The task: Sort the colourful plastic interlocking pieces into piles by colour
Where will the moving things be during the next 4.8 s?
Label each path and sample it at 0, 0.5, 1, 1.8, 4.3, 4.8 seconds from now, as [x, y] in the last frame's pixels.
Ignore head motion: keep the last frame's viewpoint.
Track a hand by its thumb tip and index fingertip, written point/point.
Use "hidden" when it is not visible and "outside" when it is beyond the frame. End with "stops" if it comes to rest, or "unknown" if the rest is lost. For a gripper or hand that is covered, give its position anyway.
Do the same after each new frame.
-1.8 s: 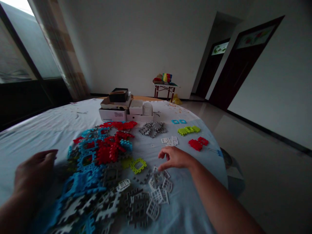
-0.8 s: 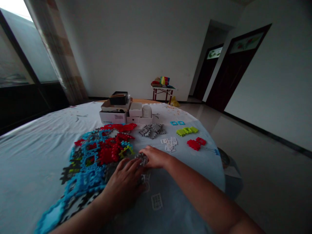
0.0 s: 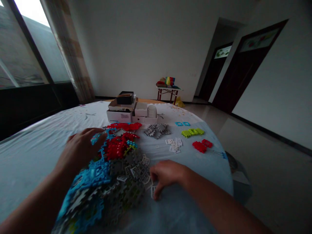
heap of mixed-colour plastic pieces: [107, 174] [105, 171] [104, 163] stops
grey toothed plastic piece: hidden [135, 160] [143, 161] [153, 133] hidden hidden
left hand: [106, 136]/[105, 133] [72, 145]/[70, 147] [77, 145]/[78, 147] [79, 145]/[81, 148] unknown
right hand: [155, 202]/[155, 183] [144, 162]/[143, 157] [140, 170]/[139, 161] [154, 134]/[154, 133] [163, 126]/[166, 120] [146, 147]/[144, 142]

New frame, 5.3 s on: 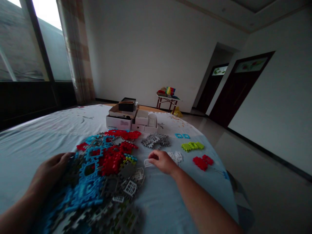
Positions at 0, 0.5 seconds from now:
white plastic window piece: [149, 162] [169, 155]
right hand: [149, 161]/[148, 160] [167, 154]/[165, 153]

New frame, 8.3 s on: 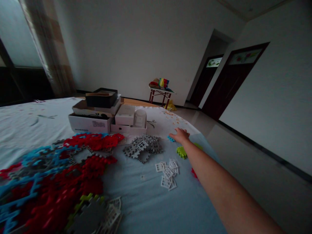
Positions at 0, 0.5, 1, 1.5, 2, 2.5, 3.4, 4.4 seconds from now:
heap of mixed-colour plastic pieces: [51, 185] [51, 185] [51, 185] [51, 185] [51, 185] [51, 185] [51, 185] outside
solid grey square piece: [89, 217] [89, 217] [89, 217] [113, 194] [147, 149] hidden hidden hidden
right hand: [171, 135]/[176, 130] [170, 138]/[175, 133] [114, 202]/[116, 183] [121, 193]/[121, 183] [151, 147]/[152, 142] [116, 143]/[118, 138] [74, 170]/[80, 167] outside/[106, 199]

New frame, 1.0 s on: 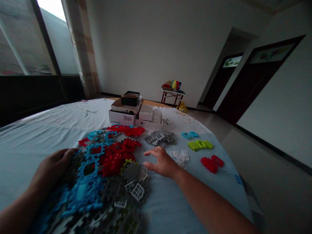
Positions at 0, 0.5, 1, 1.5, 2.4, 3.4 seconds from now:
solid grey square piece: [131, 172] [142, 162] [164, 138] hidden hidden hidden
right hand: [144, 165]/[144, 155] [149, 160]/[147, 155] [167, 136]/[168, 133] [141, 131]/[141, 128] [119, 144]/[120, 144] [139, 192]/[141, 160]

